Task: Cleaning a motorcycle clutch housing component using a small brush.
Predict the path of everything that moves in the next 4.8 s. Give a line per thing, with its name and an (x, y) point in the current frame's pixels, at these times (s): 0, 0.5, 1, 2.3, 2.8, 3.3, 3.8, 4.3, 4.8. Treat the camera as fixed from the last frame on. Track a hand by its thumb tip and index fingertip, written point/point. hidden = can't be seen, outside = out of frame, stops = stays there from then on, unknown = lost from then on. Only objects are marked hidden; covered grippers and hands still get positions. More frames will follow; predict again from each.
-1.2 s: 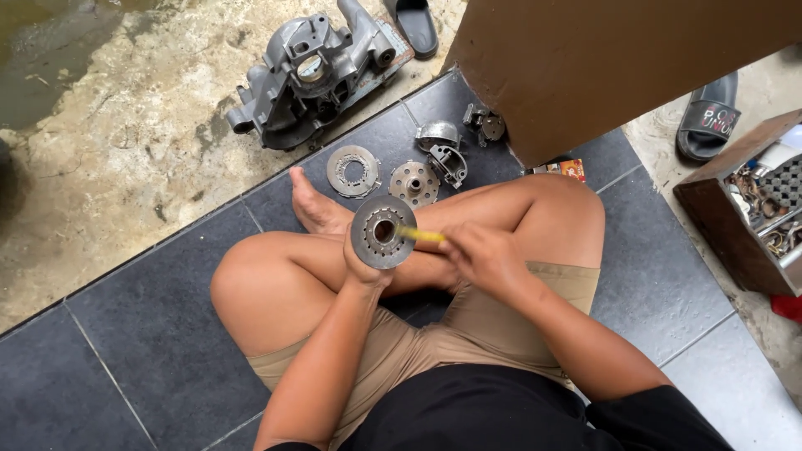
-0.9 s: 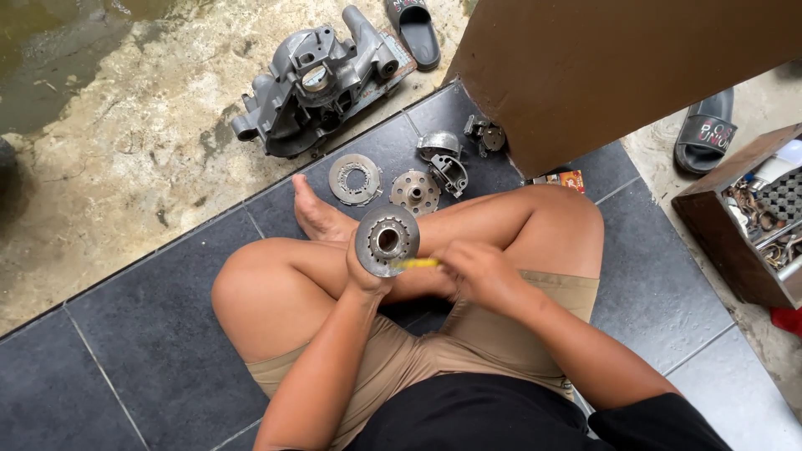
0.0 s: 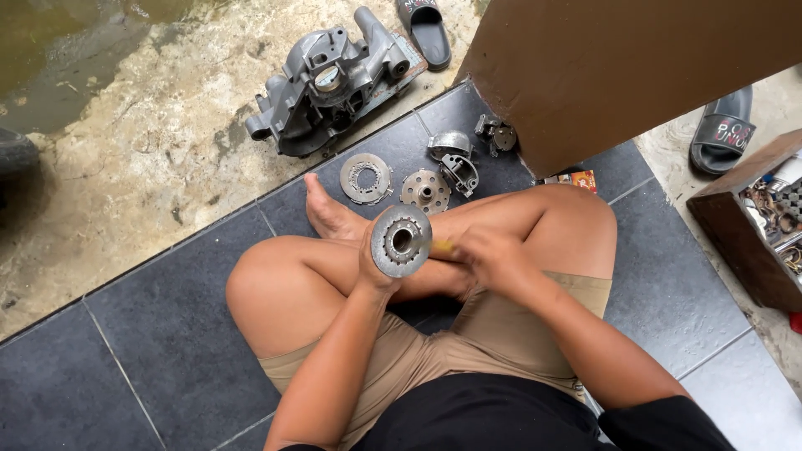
small yellow brush: (442, 248) (426, 249) (425, 236) (424, 226) (424, 228) (428, 226) (421, 234) (414, 237) (410, 242)
left hand: (375, 222)/(397, 225) (380, 222)/(403, 227) (380, 223)/(402, 227) (392, 226)/(411, 219) (387, 221)/(405, 229) (389, 215)/(404, 229) (389, 220)/(406, 218) (380, 220)/(396, 224) (382, 222)/(397, 222)
right hand: (461, 254)/(448, 246) (445, 255)/(440, 248) (443, 243)/(439, 231) (437, 238)/(427, 235) (437, 237)/(427, 239) (437, 234)/(433, 229) (432, 239)/(430, 230) stops

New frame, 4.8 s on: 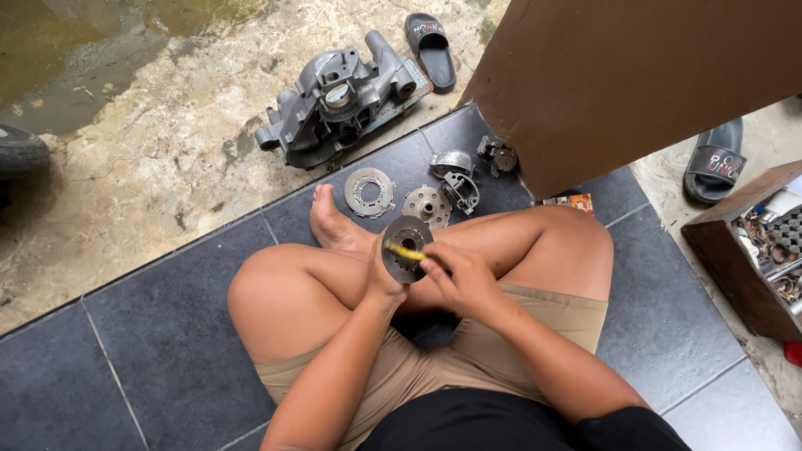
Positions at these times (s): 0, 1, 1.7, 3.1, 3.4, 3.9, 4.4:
round metal clutch hub: (407, 248) (405, 245) (394, 241) (399, 240) (403, 240) (399, 240) (402, 232)
small yellow brush: (414, 254) (415, 259) (421, 274) (444, 236) (431, 251) (434, 244) (433, 242)
right hand: (430, 255)/(427, 246) (431, 264)/(433, 251) (439, 271)/(438, 261) (451, 254)/(448, 245) (444, 259)/(439, 253) stops

